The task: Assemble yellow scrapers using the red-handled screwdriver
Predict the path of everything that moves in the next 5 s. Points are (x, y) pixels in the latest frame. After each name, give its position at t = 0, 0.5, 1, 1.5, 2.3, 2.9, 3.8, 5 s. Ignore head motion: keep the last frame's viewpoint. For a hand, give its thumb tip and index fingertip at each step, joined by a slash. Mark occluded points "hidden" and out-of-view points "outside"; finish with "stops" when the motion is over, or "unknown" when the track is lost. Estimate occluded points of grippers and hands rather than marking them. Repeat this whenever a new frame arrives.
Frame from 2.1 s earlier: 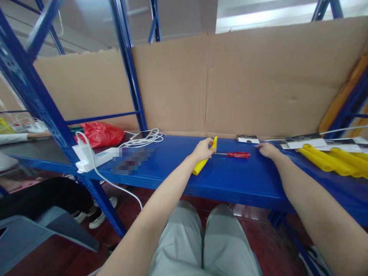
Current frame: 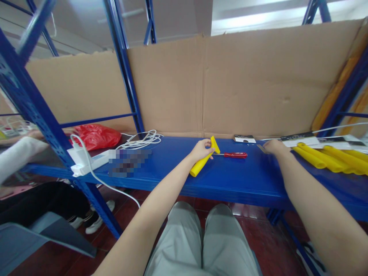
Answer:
yellow T-shaped scraper handle: (204, 158) (204, 158) (204, 155) (197, 143) (204, 153) stops
small yellow clamp plate: hidden hidden hidden hidden (223, 151) (226, 149) (241, 145) (239, 146)
left hand: (215, 149)/(215, 143) (215, 149)/(215, 143) (216, 145)/(216, 138) (207, 140)/(213, 134) (214, 153)/(219, 149) stops

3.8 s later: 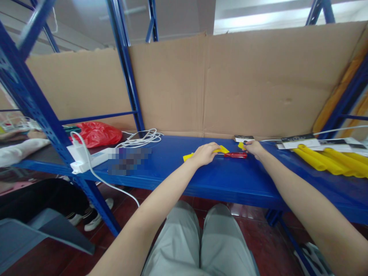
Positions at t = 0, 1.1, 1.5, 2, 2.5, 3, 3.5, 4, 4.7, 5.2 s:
yellow T-shaped scraper handle: (205, 154) (205, 154) (205, 154) (205, 155) (201, 150) (216, 141) (223, 141) (217, 141) (226, 142) (226, 141)
left hand: (216, 152)/(223, 149) (216, 152)/(222, 149) (216, 153)/(222, 149) (216, 152)/(223, 149) (211, 146)/(217, 139) (211, 149)/(218, 137) (217, 154)/(223, 141) (218, 150)/(219, 143) (235, 143)/(230, 142) (236, 147)/(232, 144)
right hand: (238, 147)/(241, 145) (238, 147)/(239, 153) (239, 148)/(240, 154) (240, 147)/(241, 152) (218, 144)/(216, 144) (229, 135)/(224, 133) (237, 130)/(234, 127) (241, 132)/(239, 129) (250, 138)/(245, 138) (249, 139)/(245, 140)

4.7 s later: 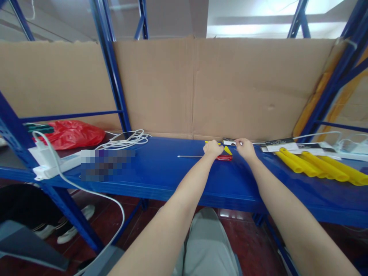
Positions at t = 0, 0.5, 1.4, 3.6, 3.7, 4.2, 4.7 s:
yellow T-shaped scraper handle: (289, 162) (289, 162) (289, 162) hidden (287, 143) (200, 141) (199, 147)
black and white packaging card: (281, 146) (281, 146) (281, 146) hidden (277, 136) (189, 136) (189, 137)
left hand: (223, 146)/(218, 145) (224, 150)/(220, 146) (226, 150)/(221, 144) (182, 138)/(186, 133) (186, 140)/(189, 133) (188, 139)/(187, 133) (186, 137)/(181, 131)

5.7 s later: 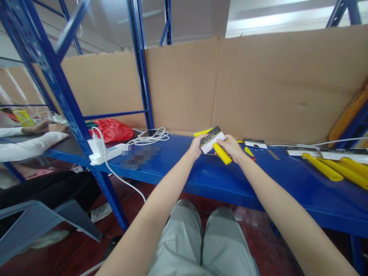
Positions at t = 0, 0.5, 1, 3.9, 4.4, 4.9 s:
yellow T-shaped scraper handle: (216, 147) (198, 138) hidden (206, 157) (203, 154) (197, 156)
black and white packaging card: (212, 140) (210, 142) (210, 139) (252, 144) (256, 144) (256, 144)
left hand: (208, 134)/(211, 132) (195, 131)/(195, 131) unknown
right hand: (216, 139)/(219, 139) (217, 134)/(220, 141) (218, 131)/(221, 139) (259, 142)/(259, 138) (244, 141)/(241, 142) (233, 159)/(230, 160)

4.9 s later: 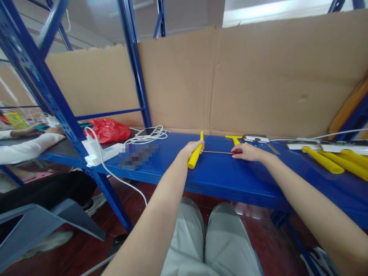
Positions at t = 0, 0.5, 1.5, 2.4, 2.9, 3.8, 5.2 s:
yellow T-shaped scraper handle: (196, 153) (191, 151) (188, 153) (189, 153) stops
left hand: (204, 142)/(206, 144) (203, 145)/(202, 146) (198, 149)/(198, 149) stops
right hand: (233, 155)/(230, 156) (236, 156)/(235, 156) (241, 149)/(241, 150) (241, 148)/(241, 149) (240, 149)/(241, 150) (240, 148)/(240, 150) (237, 150)/(237, 152)

